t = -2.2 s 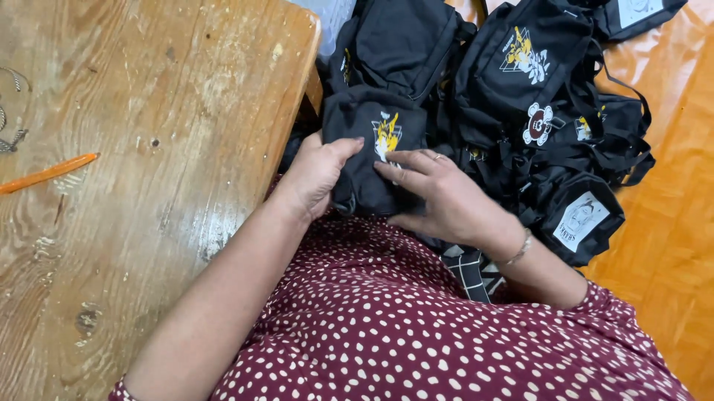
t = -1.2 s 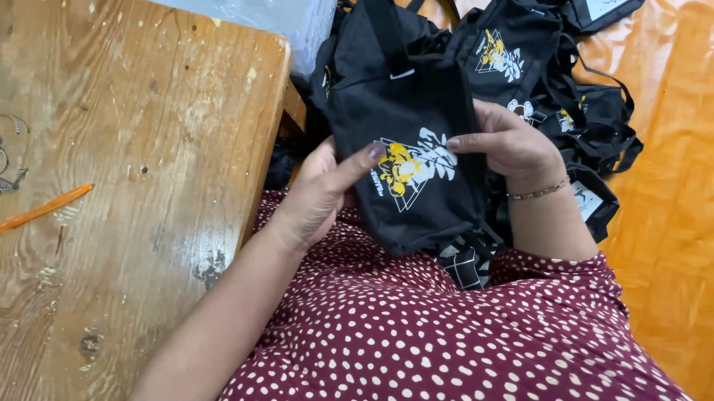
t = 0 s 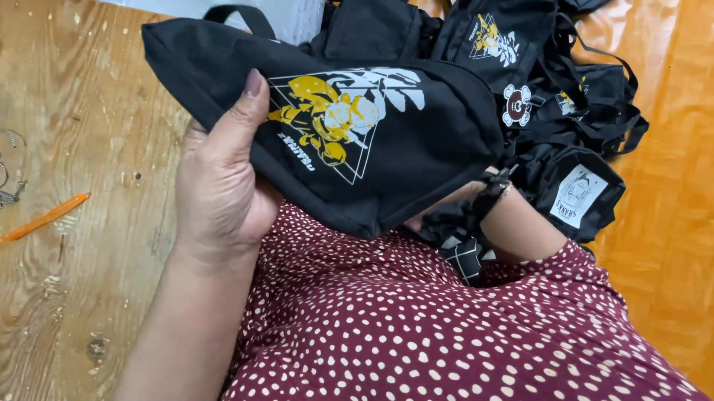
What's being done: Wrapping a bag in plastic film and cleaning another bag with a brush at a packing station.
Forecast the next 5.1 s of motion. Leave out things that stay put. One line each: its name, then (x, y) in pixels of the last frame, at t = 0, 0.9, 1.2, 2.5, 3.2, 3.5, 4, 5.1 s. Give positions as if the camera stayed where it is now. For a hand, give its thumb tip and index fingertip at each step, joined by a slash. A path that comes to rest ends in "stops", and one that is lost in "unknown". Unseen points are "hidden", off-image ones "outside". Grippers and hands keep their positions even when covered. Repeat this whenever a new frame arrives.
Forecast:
black sling bag with yellow and white print: (340, 128) (280, 111) (311, 123) outside outside outside outside outside
orange toothbrush: (42, 219) (42, 219) (42, 219) (42, 219) (42, 219) (42, 219) (9, 239) (46, 355)
left hand: (260, 80)/(255, 50) (210, 114)/(200, 68) (252, 134)/(255, 98) outside outside outside outside outside
right hand: (442, 107)/(387, 121) (431, 135)/(432, 143) (434, 109)/(430, 108) (79, 367)/(32, 357) (34, 386)/(10, 354) (91, 316)/(55, 313) (30, 245)/(31, 242) (38, 374)/(31, 371)

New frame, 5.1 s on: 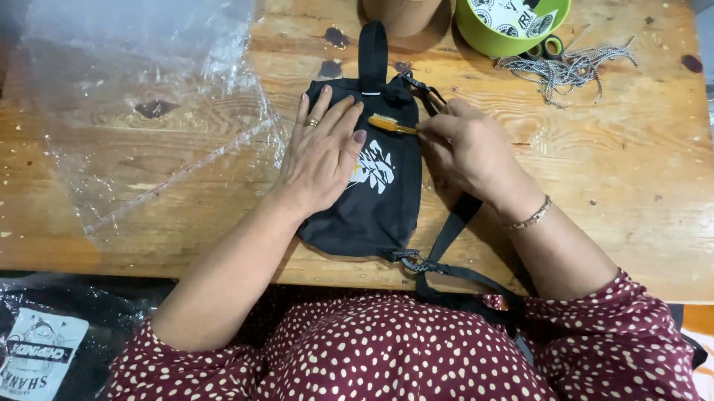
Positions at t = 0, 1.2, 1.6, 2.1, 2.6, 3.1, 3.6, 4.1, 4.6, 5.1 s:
black sling bag with yellow and white print: (360, 169) (361, 166) (362, 168) (363, 168) (365, 171) (377, 167) (382, 171) (415, 180) stops
orange toothbrush: (422, 134) (446, 205) (454, 196) (443, 184) (445, 135) (427, 131) (406, 177) (480, 145) (429, 176) (427, 195)
left hand: (366, 134)/(362, 109) (377, 156)/(375, 113) (392, 210)/(378, 115) (392, 215)/(366, 106) (392, 218)/(364, 105) (403, 218)/(371, 89) (409, 227)/(391, 99) (396, 152)/(334, 106) (423, 215)/(369, 96) (411, 219)/(358, 99)
right hand: (422, 140)/(421, 132) (447, 205)/(447, 201) (460, 193)/(456, 190) (443, 178)/(449, 178) (447, 138)/(455, 136) (421, 143)/(436, 141) (400, 172)/(408, 169) (483, 142)/(492, 144) (445, 179)/(436, 175) (432, 182)/(420, 182)

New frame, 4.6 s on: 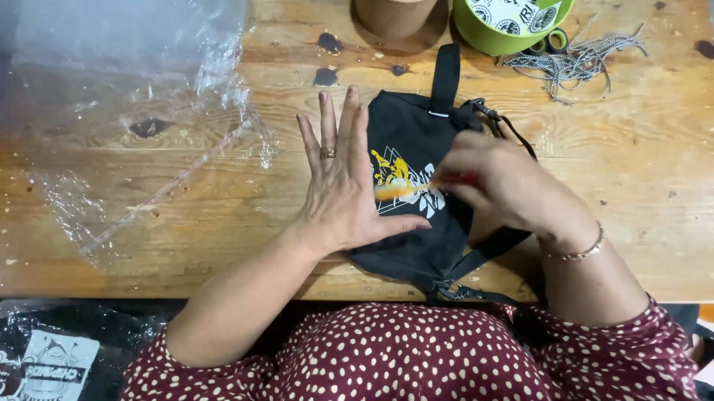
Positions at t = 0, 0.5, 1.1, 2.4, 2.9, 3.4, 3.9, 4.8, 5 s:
orange toothbrush: (430, 186) (429, 205) (417, 124) (484, 147) (426, 130) (447, 130) (474, 133) (493, 130) (448, 149)
left hand: (425, 227)/(363, 110) (414, 229)/(352, 112) (416, 235)/(358, 110) (423, 221)/(371, 125) (421, 223)/(368, 126) (422, 223)/(370, 125) (423, 224)/(369, 125) (426, 215)/(365, 124) (430, 215)/(395, 121)
right hand: (446, 190)/(437, 186) (433, 192)/(420, 192) (425, 128)/(417, 124) (495, 147)/(495, 152) (437, 134)/(438, 133) (462, 132)/(456, 130) (479, 130)/(485, 133) (504, 133)/(502, 132) (466, 151)/(464, 149)

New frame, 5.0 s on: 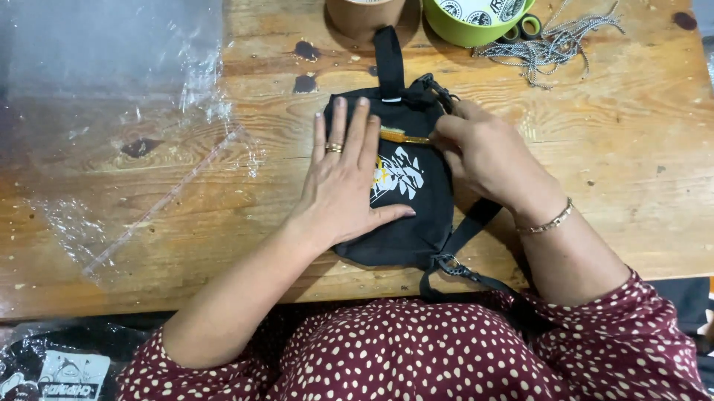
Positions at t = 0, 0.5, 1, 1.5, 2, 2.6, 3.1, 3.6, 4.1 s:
black sling bag with yellow and white print: (392, 178) (391, 163) (388, 160) (389, 159) (387, 160) (389, 159) stops
orange toothbrush: (430, 140) (458, 169) (420, 211) (395, 213) (396, 214) (508, 145) (493, 174) (465, 181) (437, 121)
left hand: (417, 208)/(374, 118) (398, 153)/(383, 113) (396, 159)/(381, 112) (398, 159)/(381, 110) (399, 160)/(380, 111) (419, 204)/(388, 112) (413, 220)/(388, 113) (414, 218)/(387, 114) (389, 152)/(352, 110)
right hand: (448, 141)/(445, 139) (470, 172)/(463, 177) (440, 207)/(432, 211) (417, 216)/(410, 217) (414, 218)/(407, 222) (515, 156)/(510, 149) (505, 179)/(497, 172) (479, 173)/(472, 168) (441, 151)/(448, 128)

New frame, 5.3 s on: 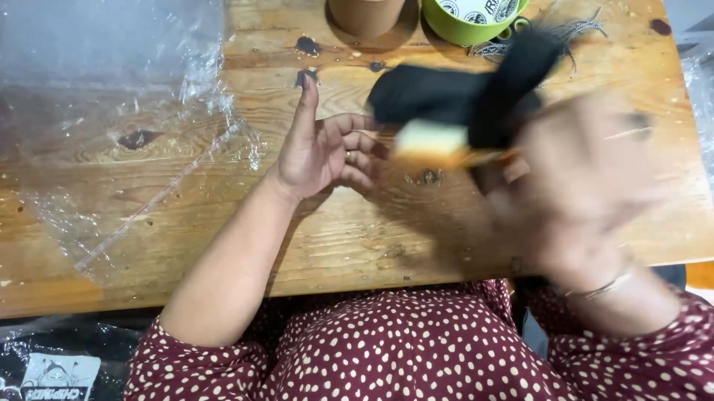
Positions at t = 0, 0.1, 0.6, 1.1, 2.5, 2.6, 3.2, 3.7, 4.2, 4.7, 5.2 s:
black sling bag with yellow and white print: (452, 102) (416, 129) (388, 131) (394, 135) (390, 153) (390, 161) (389, 164) (388, 163) stops
orange toothbrush: (508, 154) (458, 214) (452, 146) (438, 136) (473, 75) (466, 91) (474, 132) (448, 110) (430, 102) (455, 115) (465, 187)
left hand: (305, 83)/(386, 125) (341, 105)/(384, 122) (358, 122)/(332, 78) (410, 202)/(334, 106) (413, 183)/(341, 138) (401, 159)/(340, 134) (411, 171)/(382, 102) (413, 175)/(371, 99) (417, 175)/(369, 101) (414, 162)/(370, 101) (406, 151)/(370, 101)
right hand: (535, 137)/(541, 143) (460, 198)/(461, 207) (457, 172)/(444, 157) (456, 144)/(433, 132) (477, 82)/(471, 78) (479, 93)/(473, 90) (490, 127)/(497, 138) (473, 112)/(473, 122) (455, 113)/(453, 108) (470, 119)/(476, 126) (487, 190)/(487, 189)

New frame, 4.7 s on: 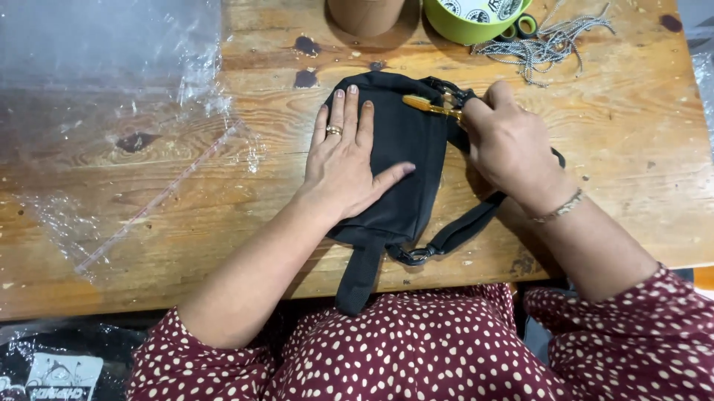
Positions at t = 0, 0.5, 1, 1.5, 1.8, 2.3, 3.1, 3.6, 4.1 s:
black sling bag with yellow and white print: (384, 158) (385, 158) (384, 160) (381, 159) (381, 157) (380, 159) (385, 157) (376, 149) (368, 151)
orange toothbrush: (455, 114) (464, 187) (467, 135) (409, 151) (409, 206) (398, 204) (440, 206) (415, 156) (386, 104)
left hand: (413, 162)/(369, 100) (404, 150)/(369, 100) (400, 144)/(368, 100) (365, 111)/(363, 95) (357, 105)/(358, 88) (362, 114)/(366, 98) (404, 161)/(364, 100) (442, 227)/(443, 177) (435, 228)/(433, 164)
right hand: (470, 118)/(477, 125) (487, 190)/(486, 190) (483, 148)/(475, 154) (426, 161)/(417, 156) (427, 205)/(430, 206) (412, 201)/(423, 202) (451, 195)/(456, 199) (437, 157)/(426, 149) (414, 115)/(399, 113)

